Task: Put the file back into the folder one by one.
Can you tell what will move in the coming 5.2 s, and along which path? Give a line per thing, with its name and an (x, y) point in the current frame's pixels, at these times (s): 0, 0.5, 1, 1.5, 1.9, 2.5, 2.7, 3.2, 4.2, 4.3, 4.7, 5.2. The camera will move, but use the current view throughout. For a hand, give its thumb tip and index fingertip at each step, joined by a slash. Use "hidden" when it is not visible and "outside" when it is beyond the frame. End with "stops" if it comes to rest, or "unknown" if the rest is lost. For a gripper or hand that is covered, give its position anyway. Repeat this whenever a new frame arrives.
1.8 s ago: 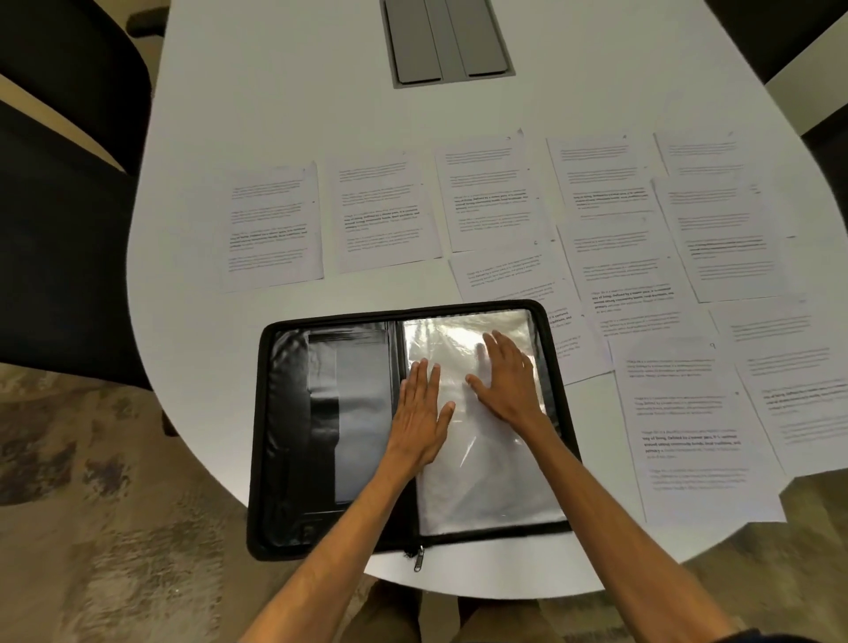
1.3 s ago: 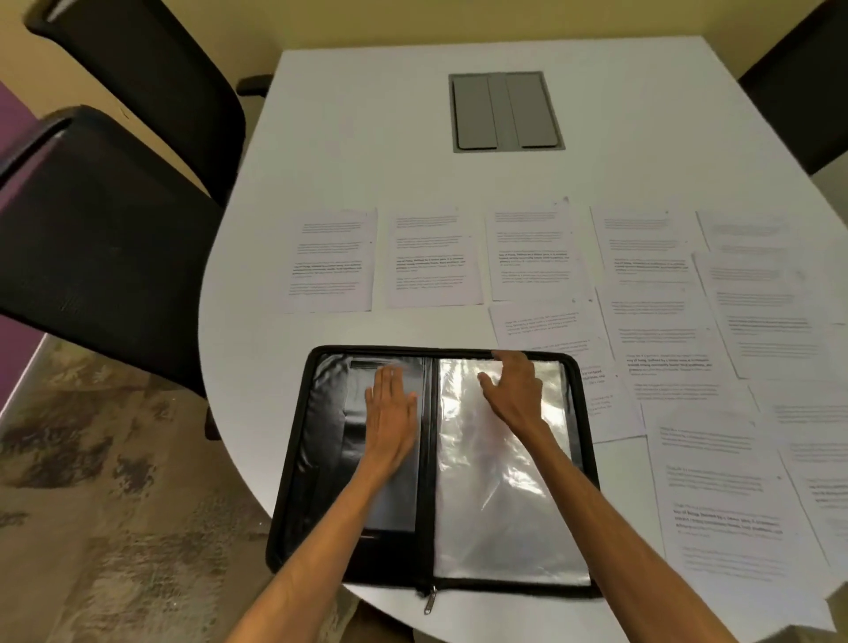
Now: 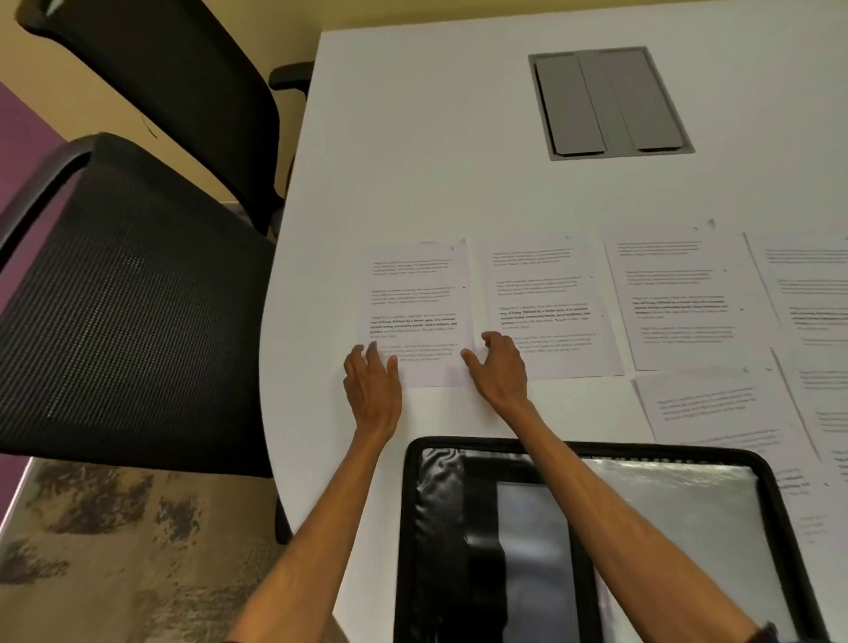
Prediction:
printed paper sheet: (416, 313) (413, 313) (481, 316) (641, 376) (705, 387) (708, 346) (710, 336) (701, 329) (707, 334) (699, 338) (695, 374) (692, 377)
left hand: (388, 357)/(370, 343) (397, 353)/(359, 334) (439, 352)/(431, 344) (588, 406)/(580, 394) (616, 429)/(637, 444) (639, 501)/(633, 471) (645, 500)/(646, 493) (666, 507)/(660, 487) (692, 485)/(686, 492) (696, 484)/(687, 497) (685, 499)/(669, 480) (626, 475)/(618, 470)
right hand: (465, 351)/(486, 336) (452, 349)/(464, 334) (533, 373)/(533, 361) (701, 429)/(696, 411) (754, 431)/(745, 417) (748, 400)/(745, 388) (738, 397)/(734, 387) (731, 395)/(726, 383) (736, 398)/(732, 387) (733, 399)/(729, 388) (744, 424)/(740, 410) (751, 420)/(747, 403)

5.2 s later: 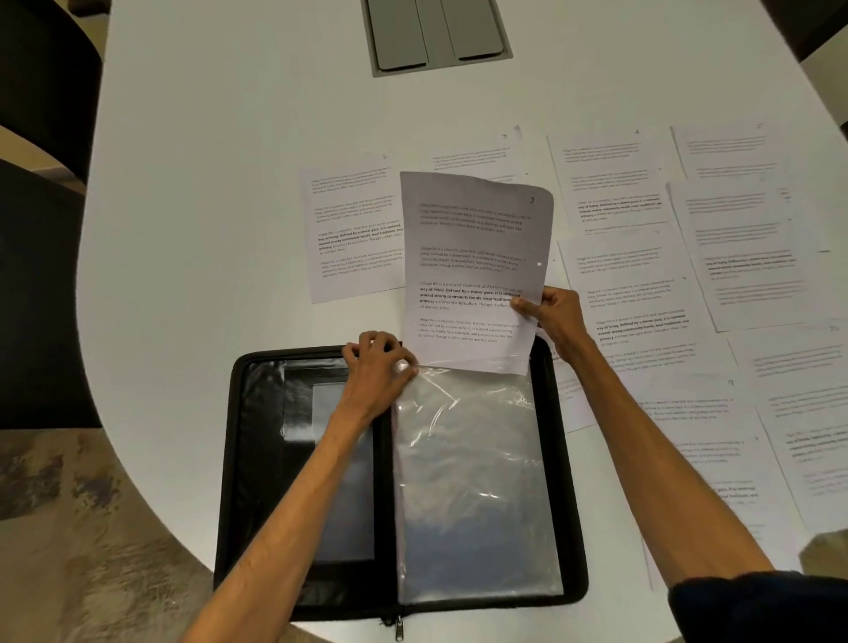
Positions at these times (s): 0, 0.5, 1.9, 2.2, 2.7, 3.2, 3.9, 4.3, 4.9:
printed paper sheet: (474, 274) (454, 294) (460, 365) (460, 384) (464, 402) (466, 428) (462, 470) (472, 458) (429, 498)
clear plastic sleeve: (476, 475) (476, 475) (476, 475) (476, 475) (476, 475) (476, 475) (476, 475) (477, 472) (434, 497)
left hand: (415, 367)/(412, 364) (394, 334)/(377, 314) (407, 315)/(402, 308) (406, 337)/(394, 324) (405, 338)/(395, 320) (405, 334)/(405, 334) (420, 378)/(407, 366) (431, 369)/(410, 352) (449, 400)/(435, 383)
right hand: (513, 303)/(516, 290) (497, 313)/(500, 299) (505, 318)/(502, 312) (502, 306)/(502, 300) (506, 307)/(506, 303) (506, 326)/(504, 317) (488, 368)/(500, 373) (497, 364)/(498, 356) (477, 327)/(463, 334)

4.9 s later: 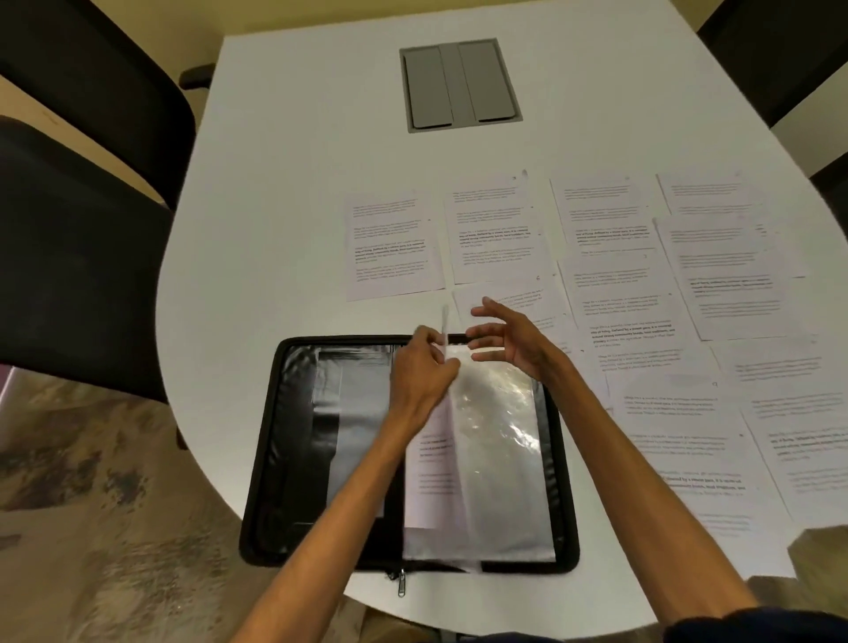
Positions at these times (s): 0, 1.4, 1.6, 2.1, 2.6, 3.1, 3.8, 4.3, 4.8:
printed paper sheet: (435, 451) (341, 430) stops
printed paper sheet: (392, 244) (392, 244) (392, 244) (392, 244) (389, 242) (421, 236) (518, 280) (534, 248) (500, 242)
clear plastic sleeve: (439, 451) (341, 440) stops
left hand: (455, 362)/(444, 348) (319, 318)/(313, 309) (336, 295)/(326, 286) (362, 280)/(343, 268) (356, 291)/(345, 278) (381, 261)/(380, 254) (444, 353)/(449, 340) (442, 366)/(444, 367) (463, 366)/(459, 355)
right hand: (480, 305)/(470, 317) (392, 322)/(395, 317) (404, 295)/(409, 293) (413, 279)/(435, 258) (411, 267)/(415, 271) (449, 287)/(453, 280) (537, 300)/(545, 294) (539, 282)/(551, 277) (505, 278)/(515, 274)

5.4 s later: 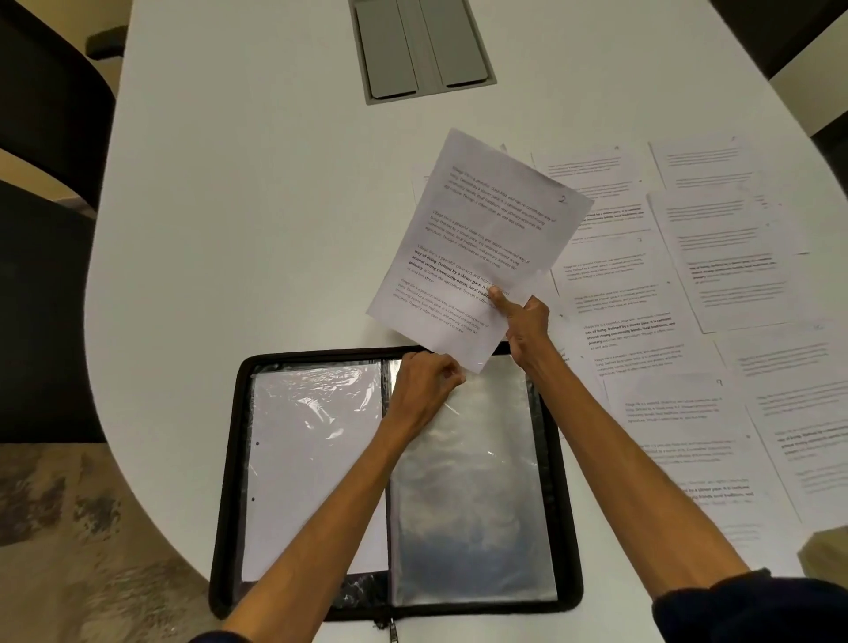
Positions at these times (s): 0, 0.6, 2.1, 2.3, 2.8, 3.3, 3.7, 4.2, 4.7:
printed paper sheet: (477, 252) (494, 285) (471, 248) (463, 273) (469, 294) (458, 305) (454, 314) (455, 344) (454, 379)
left hand: (465, 377)/(457, 375) (421, 378)/(415, 375) (452, 388)/(451, 381) (436, 378)/(433, 377) (419, 366)/(421, 364) (405, 352)/(406, 352) (391, 335)/(382, 323) (400, 328)/(390, 318) (405, 332)/(397, 330)
right hand: (489, 292)/(499, 285) (515, 307)/(523, 299) (485, 289)/(494, 282) (482, 301)/(491, 294) (496, 310)/(504, 297) (490, 320)/(496, 303) (485, 331)/(489, 313) (496, 329)/(495, 324) (496, 331)/(497, 334)

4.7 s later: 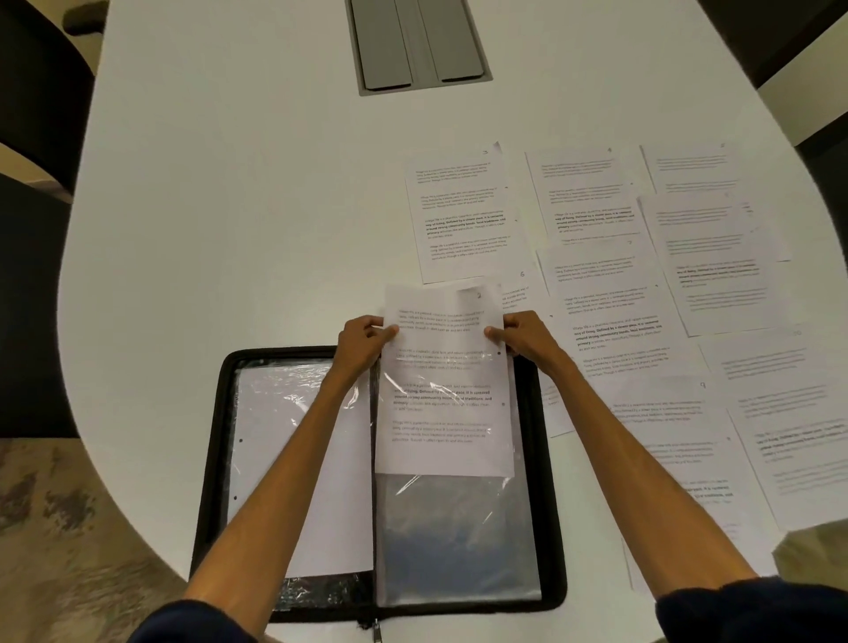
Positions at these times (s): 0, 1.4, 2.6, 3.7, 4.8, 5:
printed paper sheet: (444, 378) (447, 469) (351, 477) (303, 463) stops
clear plastic sleeve: (454, 475) (454, 475) (357, 479) (302, 470) stops
left hand: (395, 329)/(387, 327) (413, 374)/(392, 365) (318, 405)/(301, 437) (281, 430)/(286, 412) (441, 301)/(426, 284) (449, 271)/(414, 253)
right hand: (486, 330)/(488, 333) (486, 378)/(483, 352) (369, 417)/(365, 401) (349, 420)/(348, 407) (515, 276)/(520, 269) (517, 249)/(527, 240)

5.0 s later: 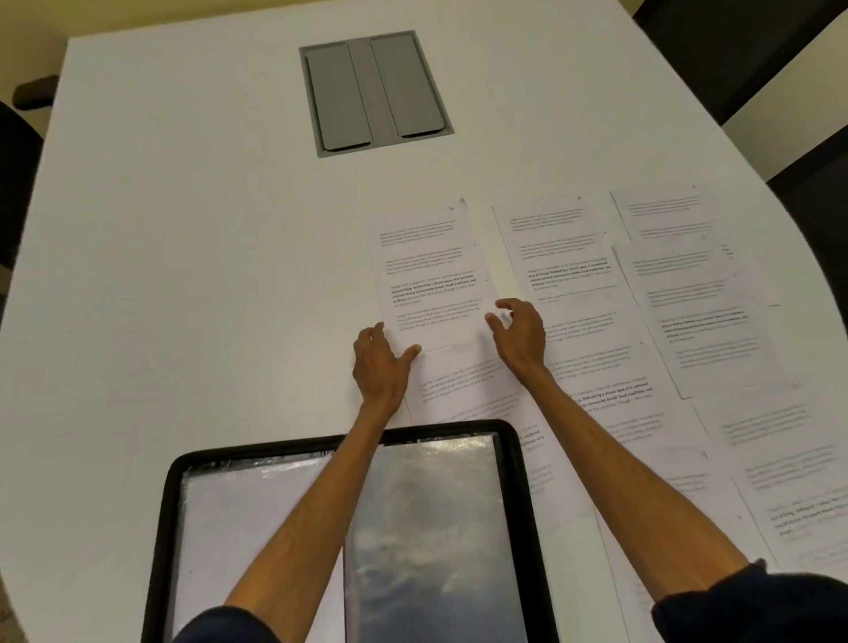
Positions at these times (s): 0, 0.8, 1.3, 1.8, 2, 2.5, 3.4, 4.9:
printed paper sheet: (431, 274) (430, 266) (427, 313) (430, 327) (440, 322) (426, 327) (412, 339) (419, 388)
left hand: (417, 345)/(379, 326) (394, 325)/(396, 317) (366, 391)/(371, 384) (357, 417)/(363, 412) (376, 439)/(378, 448) (389, 473)/(391, 475) (432, 467)/(430, 457) (376, 445)/(338, 399)
right hand: (489, 315)/(499, 304) (477, 318)/(480, 305) (456, 351)/(460, 337) (457, 365)/(465, 353) (462, 362)/(470, 349) (450, 364)/(457, 355) (432, 376)/(441, 367) (446, 415)/(452, 391)

